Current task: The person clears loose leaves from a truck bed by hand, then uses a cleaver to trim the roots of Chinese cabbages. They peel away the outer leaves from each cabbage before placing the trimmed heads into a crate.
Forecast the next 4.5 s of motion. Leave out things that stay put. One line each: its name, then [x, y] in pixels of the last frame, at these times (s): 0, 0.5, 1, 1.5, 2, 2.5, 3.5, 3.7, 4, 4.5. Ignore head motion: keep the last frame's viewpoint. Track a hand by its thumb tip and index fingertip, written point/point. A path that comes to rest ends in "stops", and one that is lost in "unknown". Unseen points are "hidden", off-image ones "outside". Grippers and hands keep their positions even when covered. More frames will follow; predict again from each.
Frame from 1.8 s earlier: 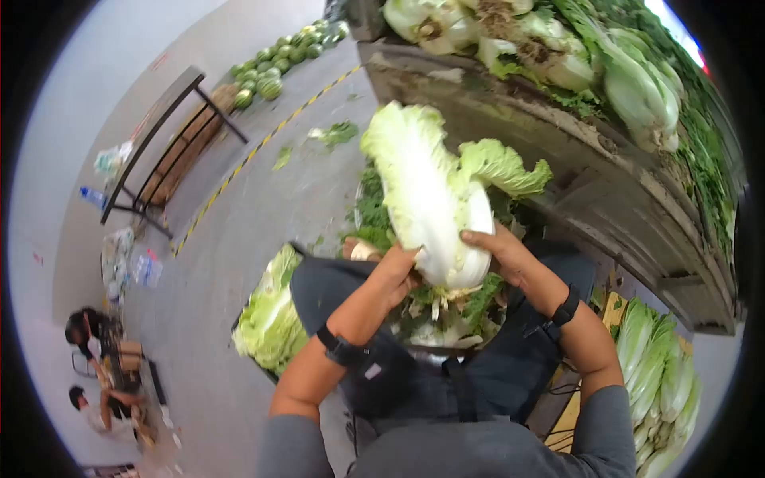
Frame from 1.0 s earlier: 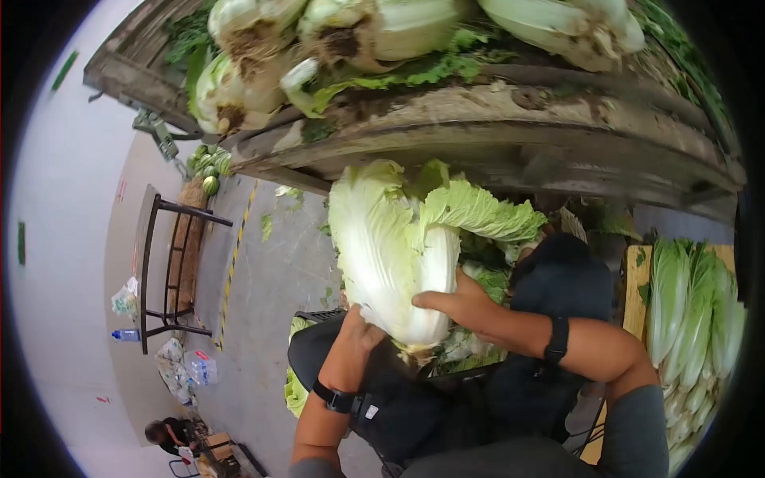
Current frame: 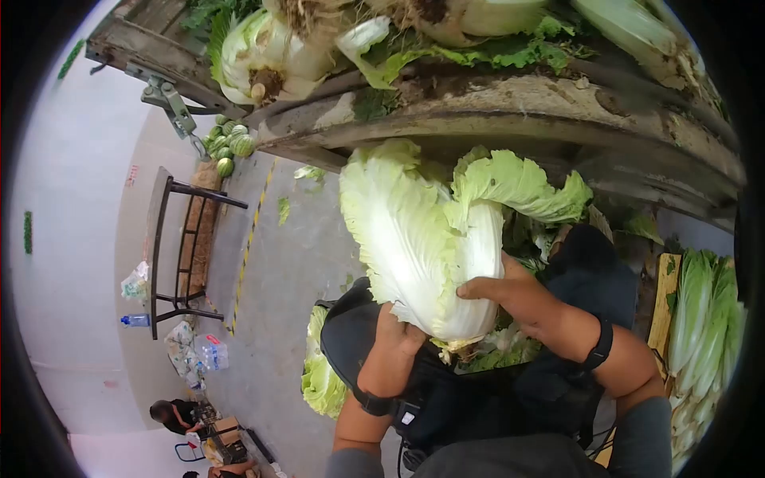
pale Chinese cabbage head: [418, 249] [348, 255] [351, 247] [357, 234] [319, 267] [317, 272] [295, 296] [292, 303] [292, 317] [295, 315]
curled green-tipped cabbage leaf: [496, 201] [386, 220] [431, 190] [465, 179] [444, 220] [431, 238] [352, 396] [352, 396] [352, 396] hidden
left hand: [399, 283]/[419, 267] [372, 298]/[377, 280] [376, 296]/[385, 279] [352, 290]/[377, 265] [287, 294]/[312, 257] [296, 299]/[320, 275] [282, 299]/[302, 279] [279, 307]/[302, 286] [283, 319]/[303, 302] [283, 320]/[303, 300]
right hand: [460, 288]/[455, 251] [392, 284]/[408, 258] [435, 279]/[445, 245] [453, 262]/[452, 236] [444, 239]/[437, 240] [472, 296]/[480, 273] [433, 307]/[440, 281] [384, 335]/[396, 303] [394, 364]/[403, 338] [401, 310]/[408, 300]

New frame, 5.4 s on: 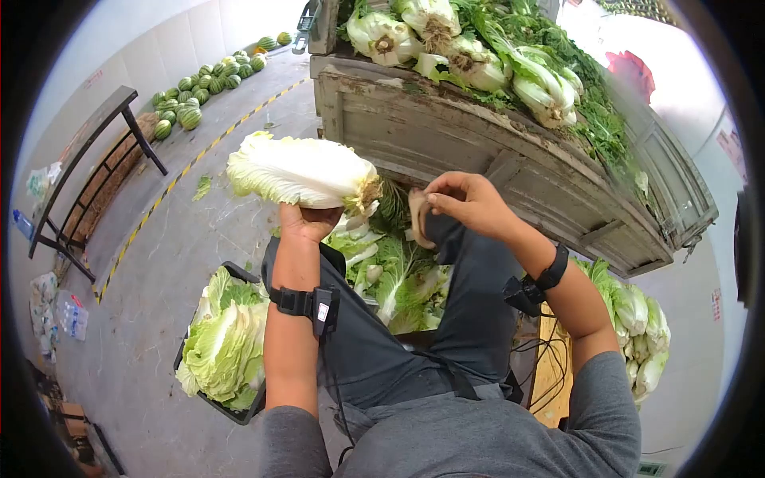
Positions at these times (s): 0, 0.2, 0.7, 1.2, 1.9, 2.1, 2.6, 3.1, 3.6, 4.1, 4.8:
pale Chinese cabbage head: [302, 173] [301, 165] [299, 149] [339, 144] [368, 130] [367, 134] [371, 158] [370, 163] [327, 173] [317, 175] [358, 169]
narrow pale cabbage leaf: hidden hidden hidden hidden [413, 132] [411, 136] [402, 153] [417, 164] [415, 163] [389, 193] hidden
left hand: [293, 167]/[319, 160] [289, 167]/[318, 159] [286, 188]/[310, 168] [322, 174]/[339, 169] [348, 154]/[366, 148] [351, 160]/[368, 154] [360, 154]/[373, 154] [355, 153]/[373, 155] [303, 177]/[325, 168] [299, 177]/[319, 168] [348, 162]/[366, 163]
right hand: [431, 197]/[428, 197] [408, 179]/[405, 185] [385, 134]/[363, 160] [403, 140]/[382, 159] [429, 140]/[415, 153] [426, 137]/[411, 153] [416, 164]/[405, 180] [423, 171]/[413, 183] [417, 169]/[407, 177] [406, 207]/[411, 213] [402, 193]/[414, 149]

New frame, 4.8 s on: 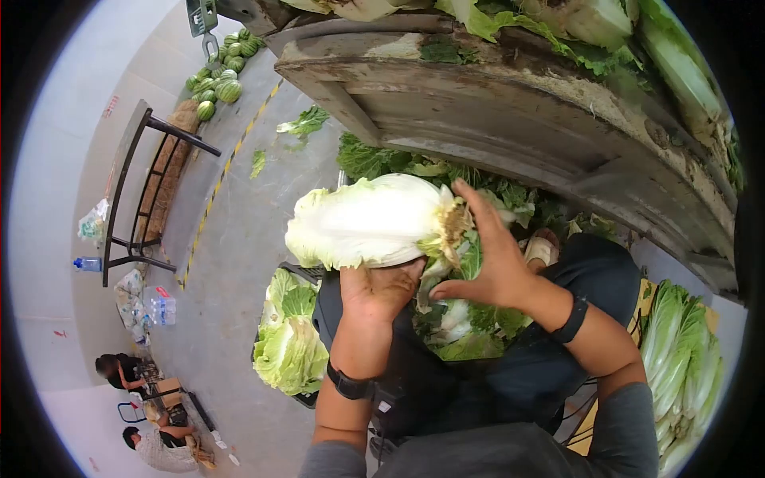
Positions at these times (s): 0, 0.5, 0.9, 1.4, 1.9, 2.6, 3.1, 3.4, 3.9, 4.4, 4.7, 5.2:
pale Chinese cabbage head: [373, 222] [381, 221] [377, 223] [380, 220] [373, 216] [359, 199] [338, 196] [311, 178] [397, 144] [477, 165] [428, 147] [346, 154]
broad light green cabbage leaf: hidden hidden hidden hidden hidden hidden hidden hidden hidden [570, 198] [554, 187] [556, 172]
left hand: [351, 219]/[387, 202] [369, 219]/[398, 209] [363, 220]/[393, 208] [369, 218]/[398, 207] [357, 225]/[391, 214] [356, 240]/[379, 223] [350, 247]/[360, 226] [360, 241]/[339, 218] [422, 260]/[377, 227] [466, 261]/[412, 218] [450, 259]/[391, 228] [406, 235]/[350, 207]
right hand: [433, 288]/[463, 183] [437, 261]/[465, 217] [443, 266]/[468, 220] [447, 254]/[466, 221] [453, 272]/[461, 234] [449, 305]/[460, 246] [449, 285]/[452, 254] [478, 262]/[479, 229] [439, 317]/[434, 223] [460, 284]/[451, 251] [458, 285]/[454, 246] [457, 284]/[453, 211]

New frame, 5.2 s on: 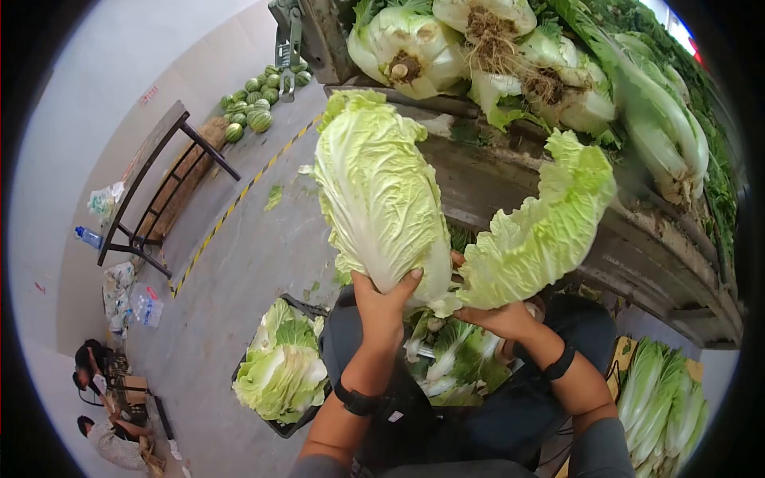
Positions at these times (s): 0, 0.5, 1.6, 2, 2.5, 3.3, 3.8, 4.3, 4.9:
pale Chinese cabbage head: [382, 201] [354, 204] [394, 238] [475, 287] [553, 353] [507, 305] [517, 264] [528, 270] [525, 272]
broad light green cabbage leaf: [540, 233] [602, 283] hidden hidden hidden hidden hidden hidden hidden
steel cleaver: hidden hidden hidden [730, 243] [730, 243] [730, 243] [720, 230] hidden [565, 208]
left hand: [420, 270]/[376, 244] [360, 266]/[360, 245] [348, 266]/[374, 244] [397, 293]/[437, 296] [491, 409]/[514, 268] [505, 330]/[481, 262] [518, 294]/[490, 228] [530, 300]/[497, 231] [533, 297]/[497, 230]
right hand: [453, 318]/[456, 259] [482, 339]/[467, 302] [462, 317]/[484, 243] [481, 340]/[532, 261] [591, 333]/[587, 269] [719, 224]/[725, 219] [723, 259]/[730, 243] unknown

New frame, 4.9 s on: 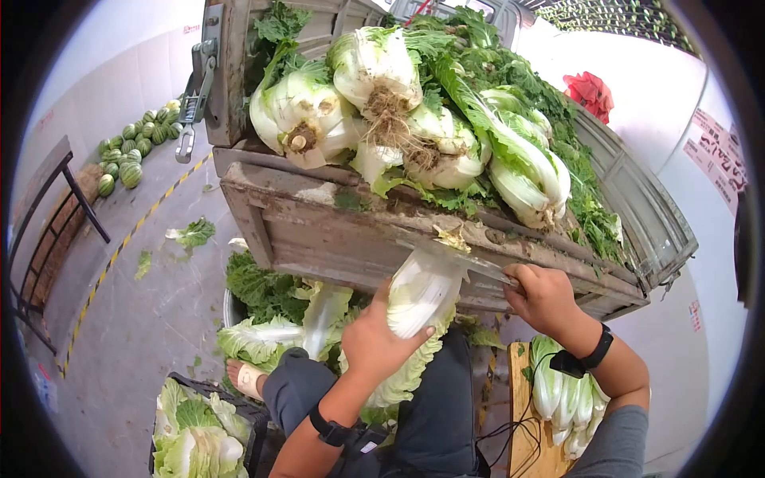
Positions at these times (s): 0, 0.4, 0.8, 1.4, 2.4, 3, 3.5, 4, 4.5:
pale Chinese cabbage head: [416, 313] [413, 323] [416, 315] [415, 319] [412, 327] [361, 331] [367, 320] [386, 304] [382, 317]
steel cleaver: [457, 257] [447, 258] [461, 255] [465, 239] [595, 189] [593, 229] [593, 229] hidden hidden
white cabbage stalk piece: hidden hidden hidden hidden hidden hidden hidden [409, 303] [433, 285]
left hand: [429, 331]/[383, 283] [431, 331]/[386, 285] [429, 331]/[388, 286] [427, 332]/[383, 289] [408, 365]/[369, 297] [363, 378]/[306, 306] [363, 371]/[317, 301] [386, 356]/[349, 289] [400, 350]/[361, 290]
right hand: [506, 294]/[509, 275] [515, 300]/[517, 274] [503, 294]/[508, 279] [503, 275]/[520, 270] [583, 241]/[585, 243] [594, 196]/[608, 185] [397, 331]/[392, 238] [395, 307]/[401, 259] [410, 290]/[405, 274]

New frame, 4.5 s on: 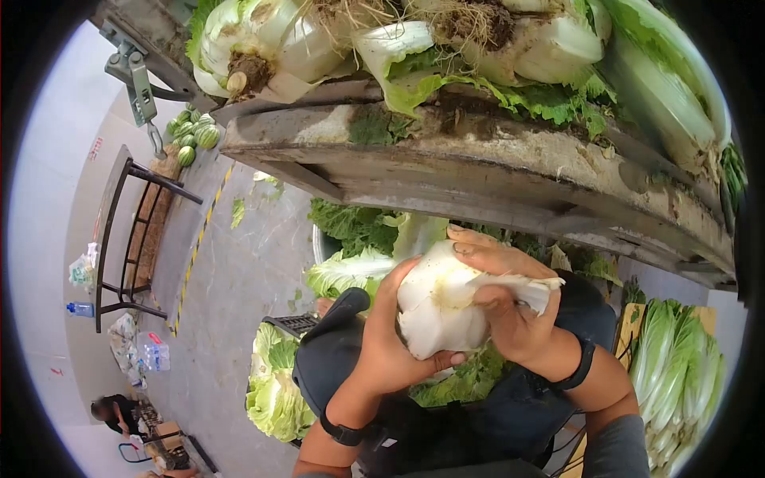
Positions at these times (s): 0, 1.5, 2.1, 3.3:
pale Chinese cabbage head: [442, 306] [428, 299] [435, 307] [438, 312]
white-stemmed cabbage leaf: hidden [394, 313] [400, 329] [386, 341]
left hand: [461, 357]/[415, 263] [420, 370]/[372, 284] [430, 348]/[380, 321] [368, 305]/[356, 292]
right hand: [470, 296]/[467, 261] [425, 342]/[441, 236] [432, 344]/[433, 253] [435, 354]/[462, 246]

